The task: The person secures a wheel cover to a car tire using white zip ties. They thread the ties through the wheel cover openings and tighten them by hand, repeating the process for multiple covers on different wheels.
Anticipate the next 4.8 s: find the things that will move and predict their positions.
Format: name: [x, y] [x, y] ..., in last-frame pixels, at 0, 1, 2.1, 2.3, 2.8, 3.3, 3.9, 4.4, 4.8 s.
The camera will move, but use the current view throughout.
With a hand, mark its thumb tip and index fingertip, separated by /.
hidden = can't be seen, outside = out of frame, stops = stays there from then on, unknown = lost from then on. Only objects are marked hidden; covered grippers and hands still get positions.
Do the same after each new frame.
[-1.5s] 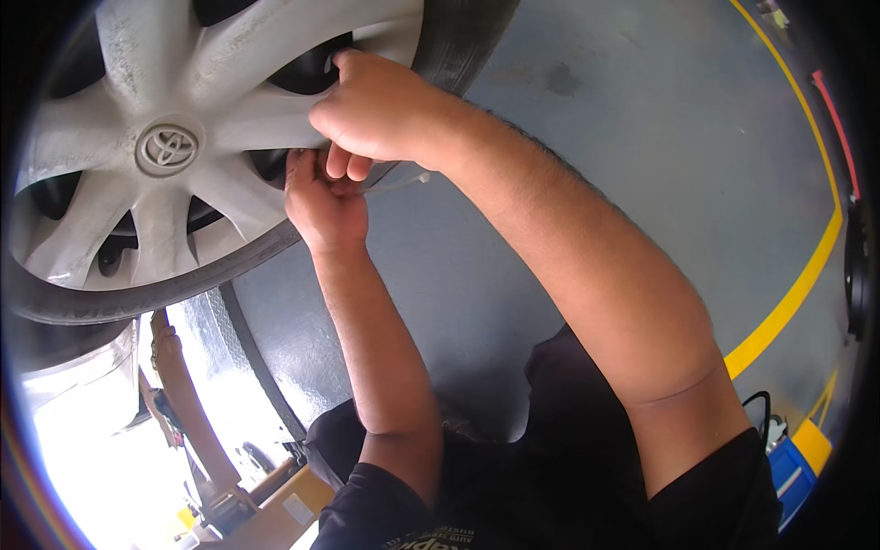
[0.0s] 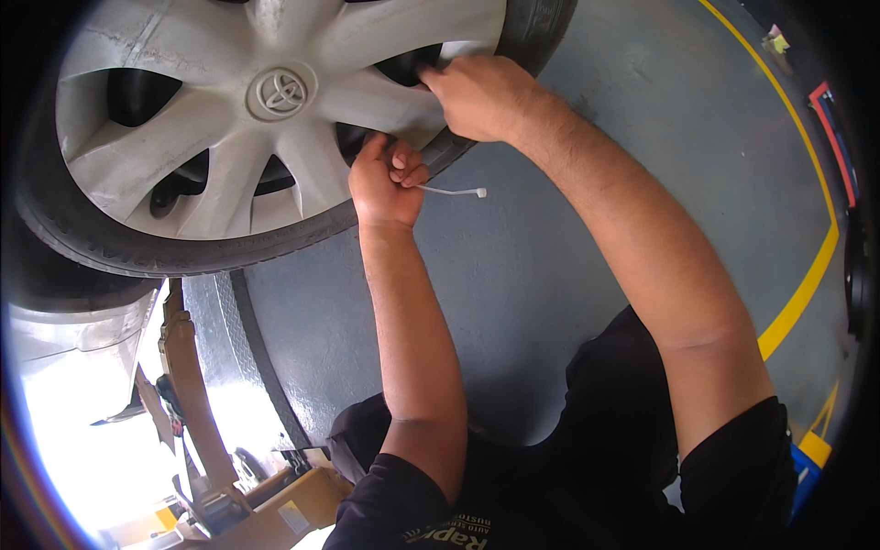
white zip tie: [424, 187] [427, 187] [423, 186] [425, 199] [422, 182] [433, 184] [436, 170] [384, 127] [393, 120]
left hand: [378, 133]/[386, 133] [367, 140]/[376, 130] [380, 135]/[384, 132] [377, 133]/[387, 134] [374, 137]/[381, 129] [377, 129]/[394, 124] [387, 132]/[395, 128] [384, 154]/[394, 149] [400, 147]/[414, 145]
right hand: [460, 96]/[435, 76] [450, 101]/[421, 78] [433, 101]/[437, 86] [438, 95]/[436, 83] [441, 96]/[431, 81] [447, 88]/[447, 80] [460, 77]/[456, 65] [463, 59]/[447, 54] [496, 102]/[496, 90]

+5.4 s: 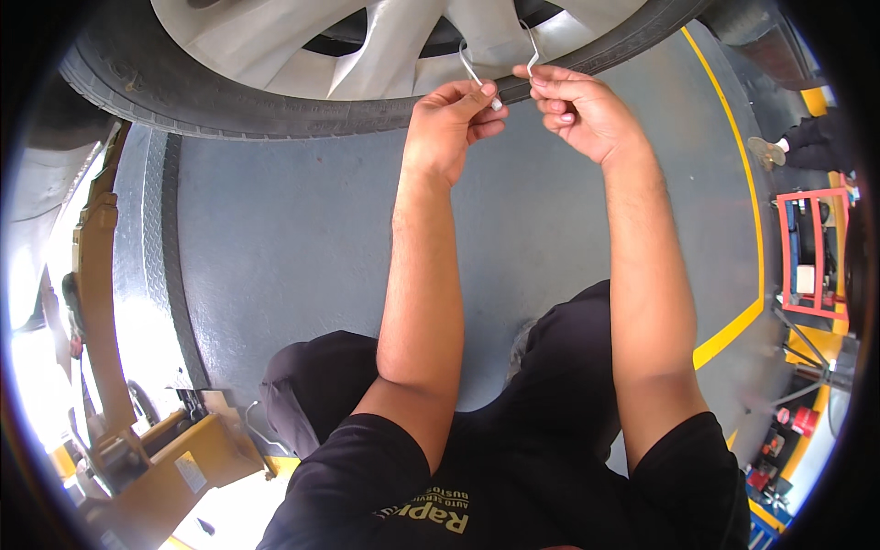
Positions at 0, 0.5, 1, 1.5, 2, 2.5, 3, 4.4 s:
white zip tie: [465, 52] [462, 53] [463, 53] [464, 53] [475, 58] [482, 60] [483, 55] [500, 46]
left hand: [487, 82]/[490, 89] [469, 73]/[475, 75] [474, 72]/[480, 73] [489, 65]/[489, 70] [507, 59]/[510, 75] [506, 67]/[517, 84] [560, 51]/[557, 66] [482, 59]/[457, 54]
right hand: [537, 77]/[522, 74] [518, 72]/[508, 62] [510, 72]/[504, 63] [512, 72]/[500, 69] [526, 62]/[519, 57] [513, 62]/[500, 77] [555, 34]/[543, 40] [555, 29]/[554, 29]

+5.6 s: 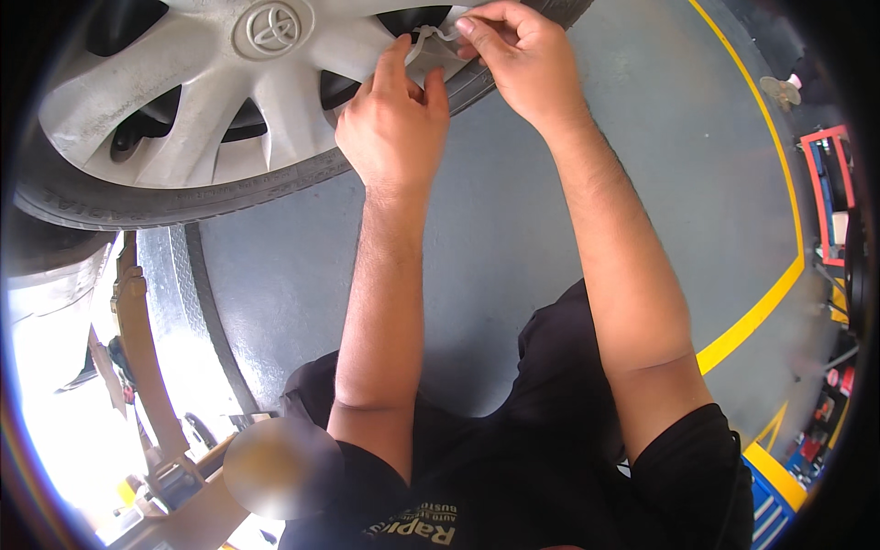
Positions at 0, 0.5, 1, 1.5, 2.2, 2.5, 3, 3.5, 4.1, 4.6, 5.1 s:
white zip tie: [418, 44] [458, 25] [439, 36] [405, 64] [413, 64] [451, 20] [475, 22] [423, 36] [408, 63] stops
left hand: [430, 70]/[417, 50] [424, 46]/[425, 45] [418, 69]/[413, 59] [396, 175]/[390, 159] [397, 192]/[391, 181] [425, 65]/[420, 68] [440, 51]/[433, 56] [428, 94]/[420, 82] [365, 172]/[353, 161] [379, 176]/[371, 157] [395, 187]/[384, 174]
right hand: [464, 25]/[466, 23] [452, 36]/[454, 39] [454, 23]/[450, 21] [435, 17]/[434, 29] [445, 21]/[453, 19] [443, 32]/[445, 29] [461, 25]/[454, 36] [462, 26]/[467, 28] [429, 52]/[443, 21] [474, 30]/[497, 23] [442, 16]/[452, 10]

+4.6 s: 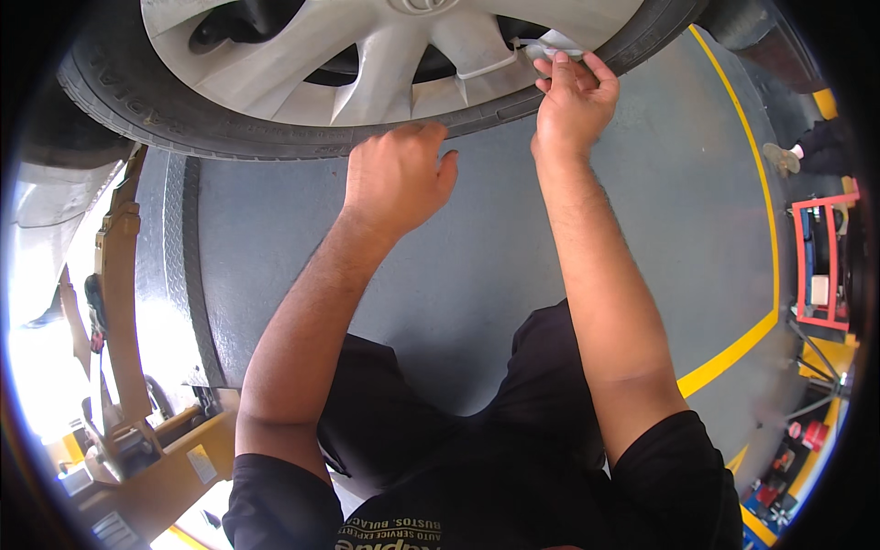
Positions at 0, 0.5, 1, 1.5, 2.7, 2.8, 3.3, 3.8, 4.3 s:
left hand: [442, 158]/[435, 139] [452, 172]/[443, 158] [460, 190]/[451, 178] [476, 194]/[455, 189] [490, 192]/[473, 187] [492, 192]/[476, 187] [484, 198]/[470, 192] [470, 188]/[462, 169] [492, 115]/[449, 78]
right hand: [557, 55]/[573, 54] [529, 34]/[538, 31] [534, 34]/[554, 50] [549, 53]/[553, 49] [555, 39]/[552, 37] [553, 37]/[551, 37] [552, 80]/[550, 49] [540, 101]/[542, 49] [511, 91]/[515, 50]

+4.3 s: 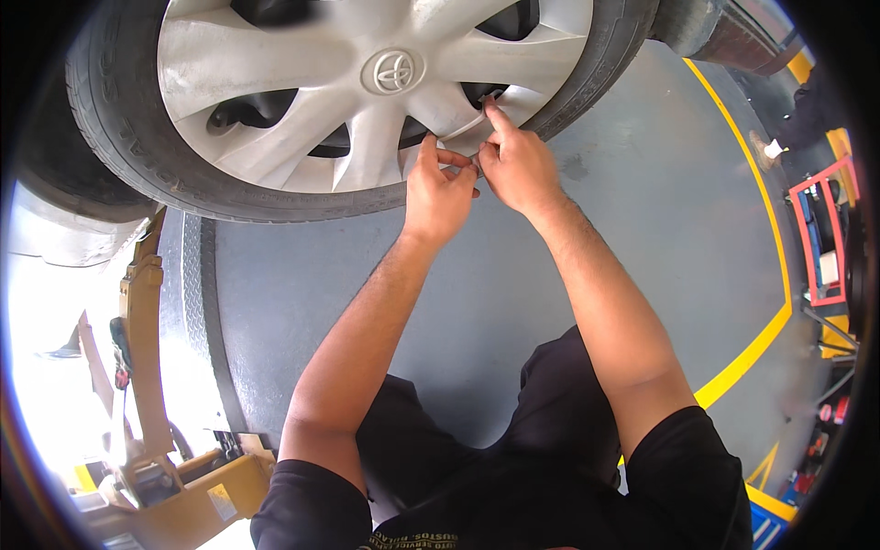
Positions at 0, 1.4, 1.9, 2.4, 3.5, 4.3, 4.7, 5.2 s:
white zip tie: hidden hidden hidden [285, 236] [331, 95] [458, 92] [592, 123] outside
left hand: [472, 170]/[433, 139] [300, 454]/[287, 442] [287, 417]/[285, 415] [248, 201]/[252, 165] [238, 93]/[254, 86] [380, 60]/[339, 40] outside outside
right hand: [488, 145]/[488, 106] [561, 315]/[544, 296] [470, 318]/[461, 305] [293, 208]/[297, 189] [467, 92]/[443, 77] [502, 87]/[486, 59] [518, 69]/[471, 30] outside

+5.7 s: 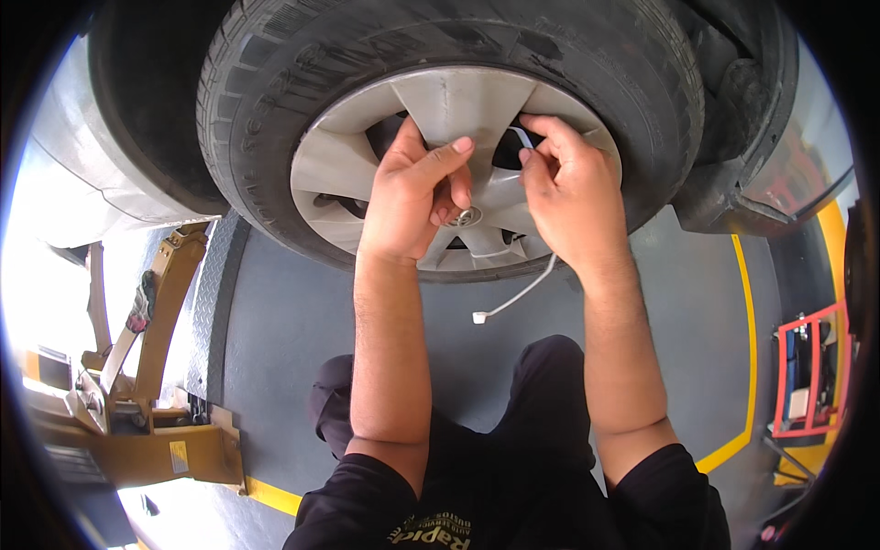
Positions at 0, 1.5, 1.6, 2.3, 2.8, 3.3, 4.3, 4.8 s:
white zip tie: [550, 264] [525, 143] [527, 152] [526, 127] [513, 146] [564, 188] hidden hidden
left hand: [465, 136]/[466, 120] [456, 149]/[447, 123] [455, 149]/[445, 123] [439, 148]/[439, 123] [442, 144]/[451, 122] [479, 177]/[422, 134] [459, 177]/[422, 167] [481, 156]/[461, 126]
right hand: [528, 150]/[525, 135] [524, 152]/[518, 125] [533, 163]/[520, 132] [536, 186]/[534, 178] [534, 168]/[516, 139] [549, 160]/[541, 121] [586, 124]/[591, 125] [555, 138]/[572, 130]

